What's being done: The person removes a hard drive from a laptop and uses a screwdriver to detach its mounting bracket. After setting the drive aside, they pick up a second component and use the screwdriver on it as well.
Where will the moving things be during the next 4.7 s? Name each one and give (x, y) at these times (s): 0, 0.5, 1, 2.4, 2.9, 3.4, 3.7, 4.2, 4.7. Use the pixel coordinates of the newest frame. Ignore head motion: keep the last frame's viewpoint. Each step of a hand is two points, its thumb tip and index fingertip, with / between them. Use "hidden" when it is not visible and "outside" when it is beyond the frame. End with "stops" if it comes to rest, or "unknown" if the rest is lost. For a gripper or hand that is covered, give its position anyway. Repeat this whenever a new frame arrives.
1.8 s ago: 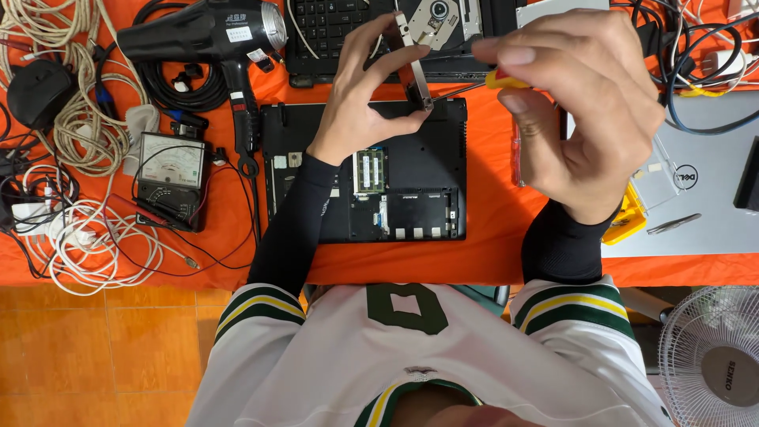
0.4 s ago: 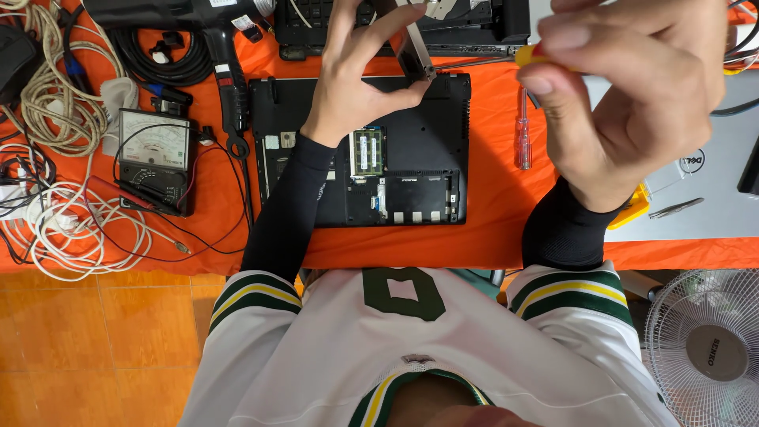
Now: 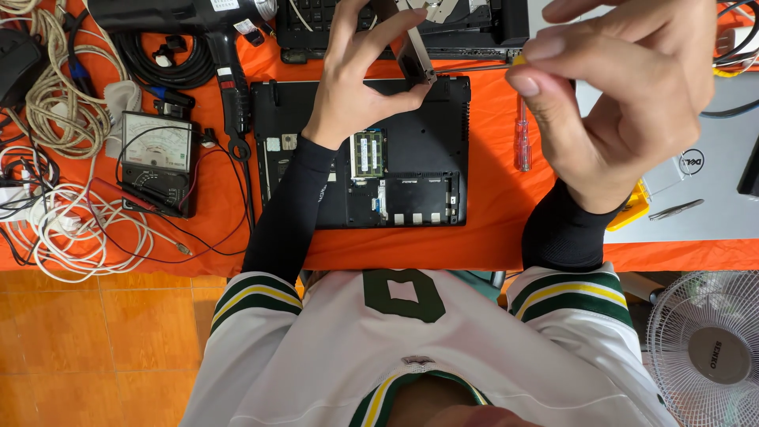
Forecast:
right hand: (518, 68)/(552, 36) (513, 72)/(548, 36) (510, 78)/(560, 40) (543, 36)/(557, 3) (531, 49)/(556, 18) (516, 33)/(569, 21) (515, 37)/(569, 23) (522, 52)/(568, 29) (521, 47)/(564, 18)

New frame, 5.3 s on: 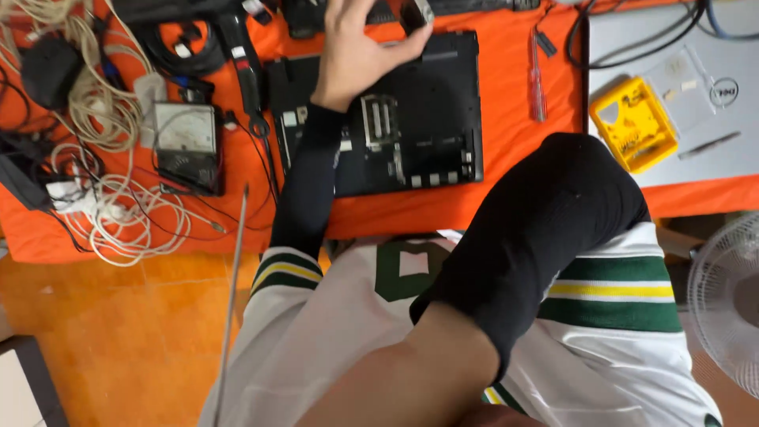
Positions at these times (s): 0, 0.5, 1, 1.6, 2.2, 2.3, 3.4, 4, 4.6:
silver 2.5-inch drive with metal bracket: hidden hidden outside outside (450, 29) (463, 4) outside outside (450, 22)
long screwdriver with red and yellow handle: (425, 118) (358, 215) (541, 75) (487, 30) (482, 36) (494, 25) (471, 37) (472, 46) (483, 47)

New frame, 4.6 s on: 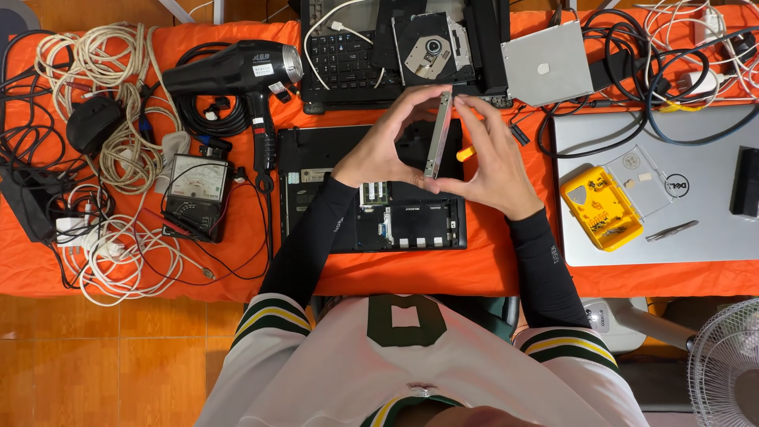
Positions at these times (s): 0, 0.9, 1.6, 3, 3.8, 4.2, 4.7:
silver 2.5-inch drive with metal bracket: (439, 135) (443, 143) (446, 143) (445, 145) (419, 125) (427, 136) (427, 142)
long screwdriver with red and yellow handle: (466, 153) (469, 151) (472, 153) (469, 155) (486, 164) (523, 157) (545, 175)
left hand: (437, 193)/(444, 87) (434, 202)/(451, 100) (435, 193)/(454, 100) (435, 191)/(447, 104) (428, 169)/(406, 82) (435, 172)/(411, 93) (433, 176)/(413, 101)
right hand: (426, 187)/(458, 100) (427, 191)/(458, 109) (428, 190)/(461, 110) (434, 189)/(458, 115) (461, 164)/(472, 138) (496, 149)/(514, 141) (530, 167)/(531, 156)

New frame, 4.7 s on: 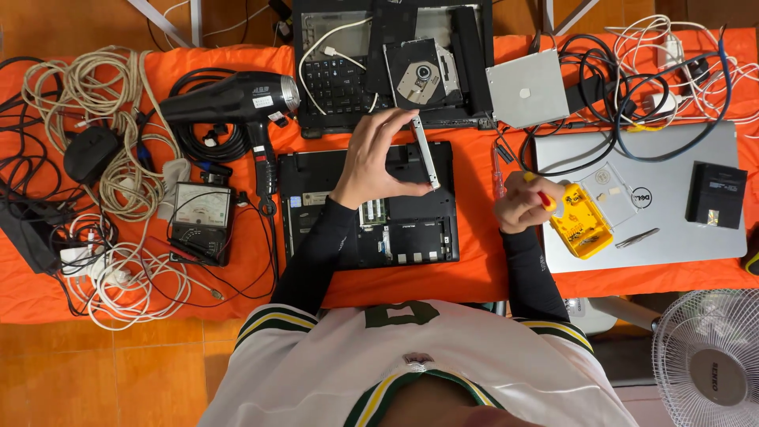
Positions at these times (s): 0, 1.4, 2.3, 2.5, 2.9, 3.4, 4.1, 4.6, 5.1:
silver 2.5-inch drive with metal bracket: (426, 151) (427, 147) (418, 142) (416, 146) (404, 135) (402, 133) (402, 136) stops
long screwdriver with red and yellow handle: (534, 181) (556, 149) (670, 250) (675, 252) (681, 253) (677, 264) (671, 266) (664, 263) (651, 259)
left hand: (431, 183)/(413, 112) (431, 180)/(419, 108) (423, 173)/(408, 106) (421, 174)/(408, 109) (413, 167)/(393, 97) (411, 164)/(390, 98) (410, 169)/(391, 102) stops
right hand: (521, 174)/(521, 164) (546, 162)/(560, 136) (686, 268)/(693, 252) (692, 269)/(687, 251) (708, 272)/(694, 252) (709, 283)/(694, 265) (700, 282)/(702, 258) (695, 276)/(703, 257) (684, 275)/(692, 252)

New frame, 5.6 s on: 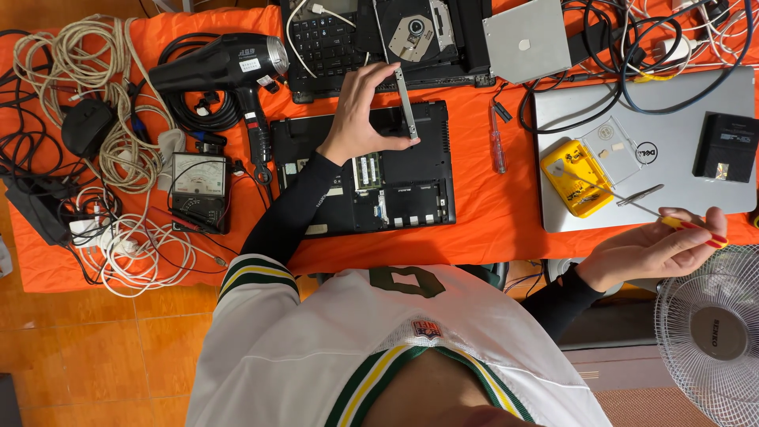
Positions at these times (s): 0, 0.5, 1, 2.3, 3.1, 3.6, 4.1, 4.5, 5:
silver 2.5-inch drive with metal bracket: (406, 103) (408, 102) (411, 101) (407, 97) (422, 89) stops
long screwdriver with red and yellow handle: (670, 222) (685, 216) (703, 230) (671, 233) (682, 249) (683, 256) (684, 263) (684, 268) (674, 244)
left hand: (414, 140)/(394, 68) (414, 138)/(398, 65) (417, 135)/(400, 63) (413, 128)/(399, 70) (421, 129)/(416, 72) (421, 128)/(413, 56) stops
right hand: (708, 237)/(712, 212) (712, 234)/(702, 219) (725, 243)/(724, 234) (695, 246)/(691, 243) (701, 263)/(697, 258) (678, 265)/(679, 263) (665, 260)/(670, 260) (676, 253)/(671, 252) (689, 254)/(682, 246)

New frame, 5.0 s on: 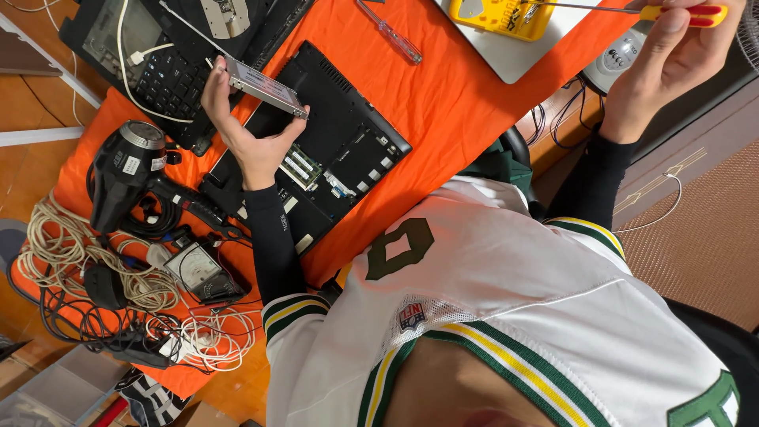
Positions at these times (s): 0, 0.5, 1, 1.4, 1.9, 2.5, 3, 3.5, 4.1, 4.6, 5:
silver 2.5-inch drive with metal bracket: (264, 87) (261, 86) (270, 106) (263, 102) (242, 99) (242, 99) (250, 103) (243, 108) (251, 112) stops
long screwdriver with red and yellow handle: (651, 13) (638, 10) outside outside outside outside outside outside outside outside outside
left hand: (301, 112)/(227, 76) (301, 112)/(224, 74) (301, 127)/(224, 85) (304, 130)/(218, 84) (290, 120)/(197, 84) (290, 123)/(196, 83) (295, 125)/(203, 86) (290, 129)/(195, 92) (299, 132)/(202, 93) stops
right hand: (675, 14)/(668, 4) (662, 6)/outside outside outside outside outside outside outside outside outside outside

